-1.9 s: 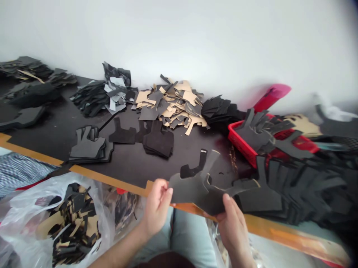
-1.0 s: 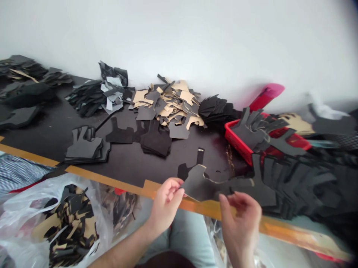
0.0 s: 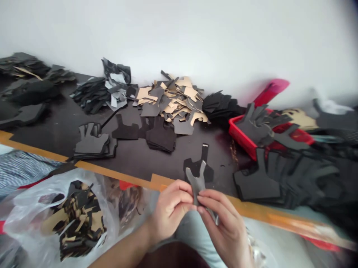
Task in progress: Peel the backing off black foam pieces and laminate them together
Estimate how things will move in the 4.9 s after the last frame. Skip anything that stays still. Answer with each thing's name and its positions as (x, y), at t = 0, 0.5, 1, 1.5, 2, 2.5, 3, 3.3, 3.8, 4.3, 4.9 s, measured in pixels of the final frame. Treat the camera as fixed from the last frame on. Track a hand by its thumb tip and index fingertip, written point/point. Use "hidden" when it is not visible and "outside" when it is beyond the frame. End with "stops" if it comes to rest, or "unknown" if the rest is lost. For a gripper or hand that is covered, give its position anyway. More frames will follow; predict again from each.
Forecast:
grey adhesive sheet cutout: (196, 183) (221, 192) (234, 178) (275, 196) (251, 195) (242, 193) (238, 192) (230, 181) (238, 166) (232, 181) (220, 208)
tan backing paper: hidden (203, 194) (172, 171) (149, 162) (236, 231) hidden hidden hidden (204, 173) (204, 164) (218, 179)
left hand: (194, 203)/(192, 210) (190, 191)/(189, 198) (157, 171)/(153, 175) (139, 166)/(131, 166) (231, 221)/(227, 212) (219, 200)/(217, 205) (213, 191)/(209, 199) (206, 182)/(206, 190) (208, 179)/(209, 181) (197, 169)/(203, 172) (215, 195)/(220, 202)
right hand: (203, 208)/(200, 202) (233, 186)/(228, 189) (259, 177)/(254, 178) (306, 200)/(298, 196) (278, 197)/(263, 189) (266, 197)/(260, 198) (264, 197)/(259, 198) (254, 187)/(249, 190) (252, 171)/(247, 164) (250, 186)/(246, 186) (249, 197)/(242, 181)

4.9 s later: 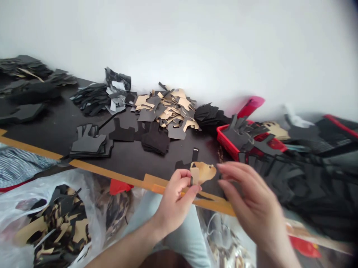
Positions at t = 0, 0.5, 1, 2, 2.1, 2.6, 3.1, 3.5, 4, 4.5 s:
grey adhesive sheet cutout: (202, 196) (196, 191) (194, 220) (182, 209) (182, 209) (185, 185) (181, 192) (183, 202) (215, 232) outside
tan backing paper: (202, 173) (198, 182) (198, 190) (190, 192) (190, 192) (188, 190) (186, 169) (196, 182) outside hidden
left hand: (199, 185)/(204, 192) (207, 204)/(200, 185) (191, 178)/(198, 189) (186, 182)/(198, 192) (186, 181)/(198, 192) (184, 177)/(189, 189) (170, 164)/(177, 168) (183, 174)/(190, 181) (198, 211)/(206, 217) (224, 238)/(227, 234)
right hand: (224, 184)/(219, 172) (203, 176)/(200, 179) (196, 185)/(192, 176) (193, 185)/(188, 186) (193, 184)/(188, 185) (193, 186)/(189, 187) (247, 202)/(245, 203) (212, 195)/(207, 198) outside outside

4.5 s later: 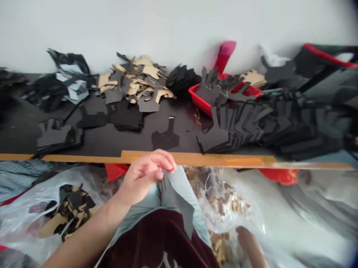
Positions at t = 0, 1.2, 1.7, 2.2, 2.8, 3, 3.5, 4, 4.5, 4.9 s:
grey adhesive sheet cutout: (179, 205) (162, 138) (162, 135) (163, 136) (163, 137) (163, 137) (162, 138) (162, 136) (164, 136) (166, 137)
left hand: (163, 172)/(171, 170) (150, 143)/(148, 140) (152, 140)/(153, 135) (153, 139)/(154, 136) (154, 139)/(155, 138) (154, 139)/(155, 138) (151, 139)/(155, 140) (154, 138)/(157, 138) (159, 144)/(161, 143) (161, 145)/(164, 144)
right hand: (231, 216)/(232, 222) (173, 140)/(177, 139) (172, 135)/(170, 127) (173, 136)/(168, 130) (172, 136)/(168, 130) (172, 135)/(168, 130) (172, 135)/(169, 131) (172, 135)/(168, 131) (172, 134)/(170, 128) (172, 134)/(171, 129)

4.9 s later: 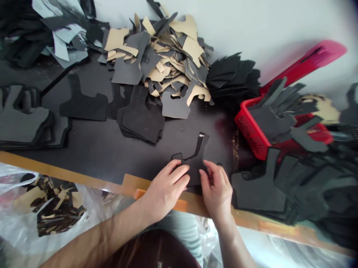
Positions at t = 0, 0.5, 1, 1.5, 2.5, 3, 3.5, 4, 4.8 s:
black foam piece with white mark: (193, 170) (193, 170) (193, 170) (193, 170) (193, 170) (193, 170) (193, 170) (193, 170) (198, 179)
left hand: (184, 183)/(188, 181) (184, 183)/(188, 179) (185, 183)/(189, 178) (186, 184)/(188, 179) (185, 184)/(188, 179) (185, 185)/(187, 179) (184, 185)/(187, 179) (184, 185)/(187, 178) (185, 186)/(185, 167)
right hand: (204, 170)/(204, 162) (205, 169)/(206, 160) (202, 167)/(205, 158) (206, 143)/(213, 135) (204, 140)/(204, 137) (203, 140)/(203, 136) (203, 139)/(208, 129) (207, 174)/(207, 168) (207, 174)/(205, 167)

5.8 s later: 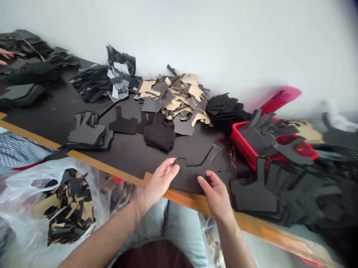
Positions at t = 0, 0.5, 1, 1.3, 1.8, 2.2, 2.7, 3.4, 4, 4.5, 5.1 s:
grey adhesive sheet cutout: (191, 176) (175, 193) (179, 215) (181, 214) (181, 218) (179, 214) (179, 213) (178, 217) (176, 199) (179, 193) (181, 190)
black foam piece with white mark: (191, 176) (174, 194) (178, 219) (180, 218) (179, 222) (177, 216) (177, 216) (179, 220) (177, 201) (178, 194) (181, 190)
left hand: (182, 169)/(181, 164) (170, 181)/(169, 179) (178, 186)/(187, 182) (179, 185)/(187, 183) (178, 189)/(187, 187) (176, 189)/(182, 192) (181, 190)/(178, 181) (170, 210)/(170, 197) (173, 205)/(170, 183) (160, 215)/(167, 176) (170, 200)/(167, 174)
right hand: (198, 178)/(200, 176) (187, 189)/(188, 183) (187, 191)/(192, 179) (189, 198)/(192, 184) (191, 204)/(190, 196) (189, 203)/(189, 193) (186, 200)/(194, 181) (204, 179)/(203, 180) (191, 194)/(196, 183) (186, 185)/(194, 175) (194, 186)/(202, 174)

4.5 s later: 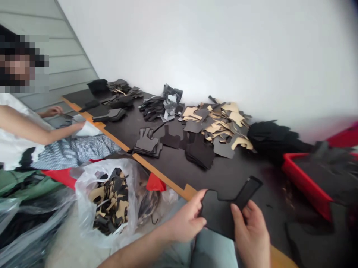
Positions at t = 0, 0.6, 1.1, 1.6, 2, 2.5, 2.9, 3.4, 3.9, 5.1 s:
grey adhesive sheet cutout: (220, 213) (223, 210) (287, 234) (244, 210) (303, 237) stops
black foam piece with white mark: (220, 213) (223, 210) (287, 234) (244, 210) (303, 237) stops
black foam piece: (170, 139) (170, 139) (170, 139) (169, 140) (172, 126) (230, 191) (229, 202) stops
grey adhesive sheet cutout: hidden hidden hidden hidden hidden (326, 166) (331, 170) (351, 163) (233, 175) (240, 185)
left hand: (206, 225)/(212, 190) (214, 214)/(208, 190) (209, 212)/(214, 207) (169, 146)/(177, 139) (173, 125)/(177, 120) (232, 207)/(239, 203) (226, 204)/(237, 199) (228, 206)/(230, 207) (229, 177)/(220, 182) (223, 178)/(221, 180)
right hand: (232, 205)/(238, 198) (240, 209)/(247, 199) (293, 231)/(295, 218) (240, 209)/(239, 200) (221, 188)/(218, 179) (243, 203)/(243, 196) (339, 181)/(354, 176) outside (251, 184)/(258, 181) (246, 188)/(242, 190)

